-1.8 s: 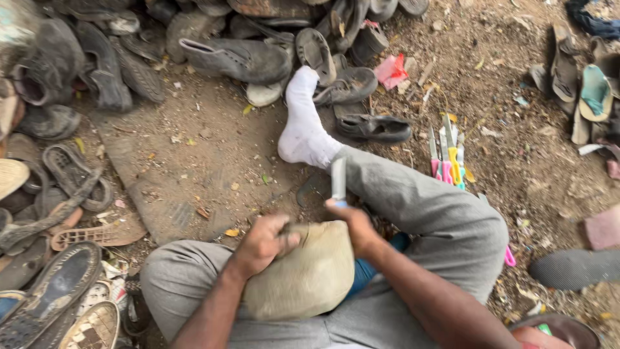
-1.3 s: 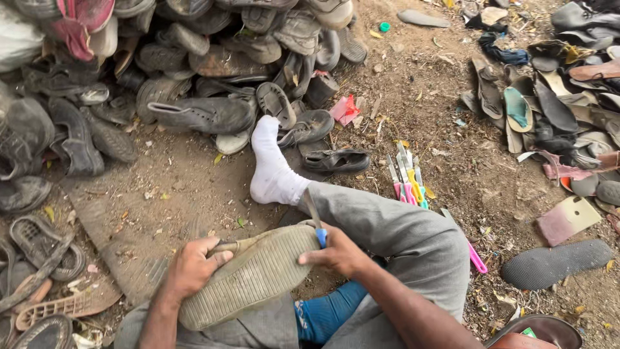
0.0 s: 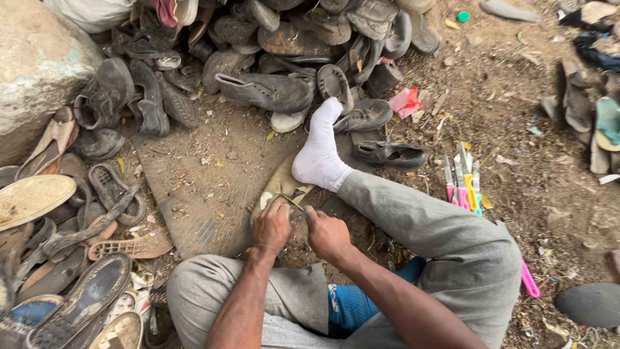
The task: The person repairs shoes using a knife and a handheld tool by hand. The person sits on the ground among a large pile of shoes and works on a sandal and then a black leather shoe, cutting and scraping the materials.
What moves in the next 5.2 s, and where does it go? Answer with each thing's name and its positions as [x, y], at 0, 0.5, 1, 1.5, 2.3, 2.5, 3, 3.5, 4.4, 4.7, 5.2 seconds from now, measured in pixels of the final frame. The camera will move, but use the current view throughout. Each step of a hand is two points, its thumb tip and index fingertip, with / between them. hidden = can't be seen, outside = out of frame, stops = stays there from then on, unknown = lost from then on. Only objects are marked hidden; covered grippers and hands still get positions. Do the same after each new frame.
blue-handled knife: [298, 207] [295, 205] [298, 212] [296, 218] [337, 238] [351, 229] [344, 243] [344, 249] [341, 261] [346, 232] [330, 214]
beige shoe with ribbed sole: [284, 189] [287, 187] [290, 187] [295, 185] [299, 189] [302, 191] [321, 198] [327, 202] [326, 200] [300, 196] [275, 185]
left hand: [287, 208]/[286, 210] [289, 208]/[285, 205] [287, 204]/[283, 202] [286, 206]/[286, 201] [290, 230]/[287, 220] [300, 230]/[296, 234] [344, 232]/[342, 231] [349, 225]/[347, 228] [330, 238]/[330, 243] [331, 220]/[329, 226] [312, 182]/[308, 188]
right hand: [312, 222]/[309, 210] [309, 230]/[307, 213] [303, 219]/[305, 222] [295, 236]/[297, 236] [339, 256]/[334, 256] [351, 245]/[345, 244] [347, 251]/[347, 250] [342, 254]/[345, 256] [344, 274]/[340, 277] [346, 240]/[347, 239] [331, 220]/[333, 218]

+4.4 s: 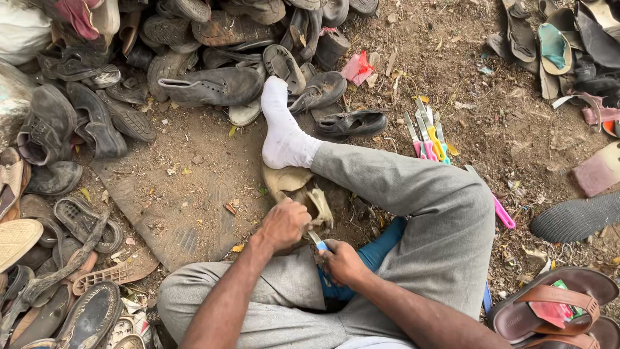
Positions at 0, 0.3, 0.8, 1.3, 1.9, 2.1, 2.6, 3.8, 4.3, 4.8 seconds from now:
blue-handled knife: [318, 241] [318, 212] [298, 198] [278, 211] [283, 215] [288, 212] [295, 219] [280, 251] [276, 252] [306, 204]
beige shoe with ribbed sole: [291, 186] [265, 188] [240, 183] [228, 186] [233, 186] [238, 190] [260, 192] [258, 191] [254, 196] [261, 183]
left hand: [302, 222]/[303, 227] [299, 204]/[299, 211] [275, 172]/[273, 178] [239, 177]/[241, 172] [261, 195]/[258, 188] [263, 191]/[265, 196] [280, 182]/[277, 188] [274, 212]/[249, 205] [273, 210]/[256, 182] [265, 168]/[258, 172]
right hand: [322, 253]/[320, 256] [319, 220]/[321, 218] [300, 204]/[302, 202] [282, 223]/[286, 221] [291, 224]/[292, 222] [293, 221]/[295, 219] [298, 225]/[302, 226] [285, 260]/[289, 258] [294, 262]/[287, 251] [308, 214]/[308, 212]

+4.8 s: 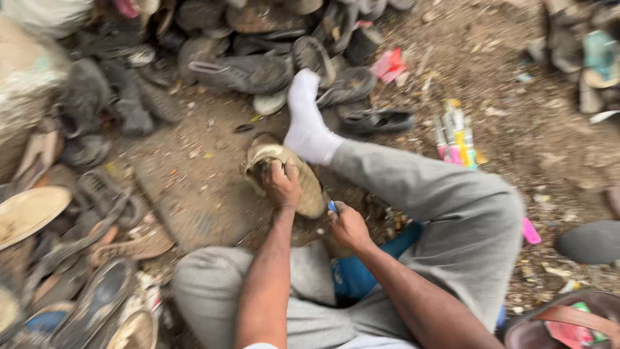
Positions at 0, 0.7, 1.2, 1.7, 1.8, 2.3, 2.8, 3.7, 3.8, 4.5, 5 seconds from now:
blue-handled knife: [329, 203] [338, 197] [334, 219] [338, 225] [339, 223] [329, 219] [323, 198] [328, 215] [325, 222] hidden hidden
beige shoe with ribbed sole: [286, 176] [291, 168] [290, 170] [289, 171] [289, 168] [290, 169] [296, 170] [301, 172] stops
beige shoe upper: hidden [272, 176] [265, 185] [265, 187] [266, 182] [266, 182] [269, 187] [276, 204] [271, 201] [269, 204] [272, 209]
left hand: [292, 162]/[285, 166] [319, 190]/[319, 172] [319, 195]/[312, 204] [319, 198]/[313, 203] [318, 198]/[314, 206] [319, 194]/[311, 200] [315, 193]/[313, 195] [283, 174]/[278, 168] [284, 172]/[280, 165] [283, 170]/[283, 174] [286, 173]/[284, 178]
right hand: [330, 213]/[330, 211] [346, 210]/[343, 200] [344, 235]/[345, 227] [344, 237]/[346, 231] [344, 230]/[346, 228] [331, 231]/[335, 232] [316, 220]/[316, 225] [328, 227]/[331, 223] [324, 231]/[326, 227] [299, 172]/[291, 163] [300, 184]/[298, 172]

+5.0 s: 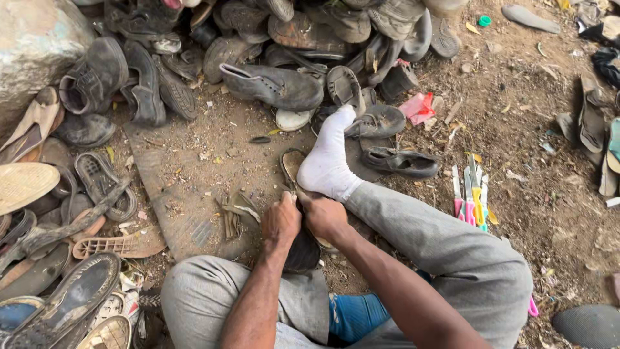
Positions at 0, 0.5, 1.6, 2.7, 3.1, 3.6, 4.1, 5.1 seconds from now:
blue-handled knife: hidden [317, 212] [313, 242] [342, 229] [342, 225] [341, 217] [341, 218] [359, 209]
beige shoe with ribbed sole: [302, 189] [302, 189] [302, 189] [302, 189] [302, 189] [302, 189] [302, 189] [308, 211]
beige shoe upper: [269, 231] [265, 233] [261, 253] [242, 218] [234, 223] [234, 223] [227, 216] hidden
tan insole: [296, 176] [296, 176] [296, 176] [296, 176] [329, 211] [272, 220] [251, 211] hidden
left hand: [293, 198]/[288, 202] [281, 198]/[277, 202] [278, 228]/[275, 229] [297, 210]/[288, 212] [313, 214]/[306, 217] [238, 217]/[231, 224] [222, 205]/[218, 212] [293, 205]/[290, 216]
right hand: [307, 212]/[305, 198] [328, 230]/[318, 209] [329, 255]/[318, 235] [351, 242]/[345, 226] [352, 239]/[346, 221] [353, 237]/[349, 217] [354, 238]/[350, 217] [366, 226]/[365, 207]

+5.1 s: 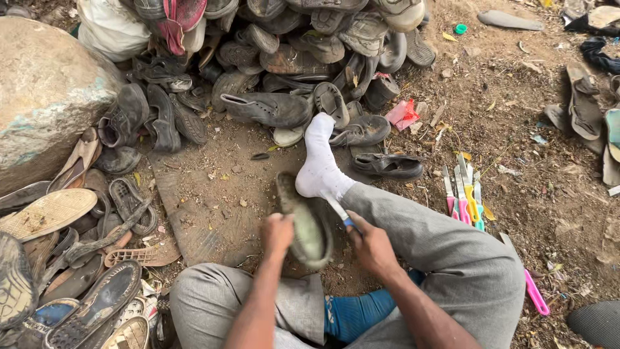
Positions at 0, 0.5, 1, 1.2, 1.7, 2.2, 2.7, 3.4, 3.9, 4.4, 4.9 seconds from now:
blue-handled knife: [342, 214] [312, 222] [309, 228] [305, 226] [311, 229] [312, 229] [310, 222] [297, 232] [311, 211] [306, 195] [302, 229]
black leather lace-up shoe: [268, 110] [268, 110] [274, 115] [248, 160] [261, 201] [261, 198] [275, 198] [259, 200] [262, 200] [288, 203] [278, 205]
dark blue cloth: hidden hidden hidden hidden hidden [241, 201] [266, 215] [261, 89] hidden hidden hidden
left hand: [288, 216]/[288, 226] [191, 205]/[183, 199] [255, 135]/[246, 120] [254, 185]/[243, 180] [238, 217]/[247, 217] [234, 205]/[234, 206] [253, 214]/[251, 214] [280, 120]/[266, 110] [326, 212]/[311, 205] [279, 220]/[277, 214] [276, 216]/[277, 221]
right hand: [349, 229]/[348, 212] [325, 238]/[321, 219] [319, 240]/[316, 225] [316, 240]/[312, 223] [322, 244]/[320, 226] [322, 243]/[319, 226] [304, 242]/[316, 228] [286, 245]/[299, 225] [309, 221]/[308, 211] [314, 207]/[310, 204] [310, 236]/[314, 235]

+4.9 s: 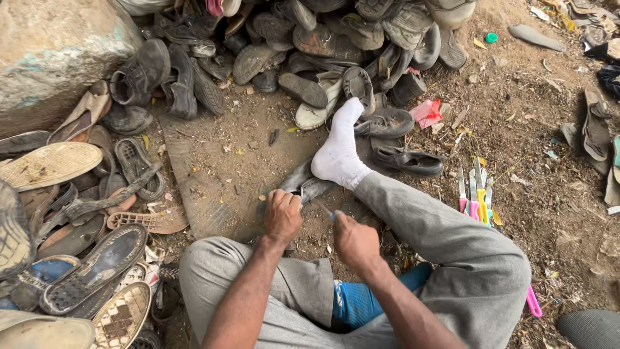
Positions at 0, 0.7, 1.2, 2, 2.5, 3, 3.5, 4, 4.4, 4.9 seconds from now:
blue-handled knife: [327, 212] [313, 216] [310, 213] [311, 246] [323, 233] [326, 257] [363, 244] [361, 247] [358, 236] [355, 250]
black leather lace-up shoe: [300, 186] [300, 187] [303, 190] [312, 196] [329, 199] [337, 203] [359, 199] [370, 201] [373, 200] [350, 201]
left hand: [297, 197]/[297, 202] [297, 205]/[295, 205] [296, 202]/[292, 201] [308, 206]/[307, 204] [318, 210]/[320, 206] [326, 243]/[334, 233] [378, 228]/[371, 225] [383, 206]/[385, 206] [381, 192]/[383, 191] [356, 224]/[353, 224]
right hand: [336, 220]/[338, 220] [323, 233]/[323, 225] [320, 235]/[322, 228] [312, 254]/[314, 258] [318, 244]/[321, 248] [321, 260]/[318, 261] [358, 255]/[354, 264] [357, 257]/[358, 258] [354, 245]/[358, 243] [356, 257]/[353, 259]

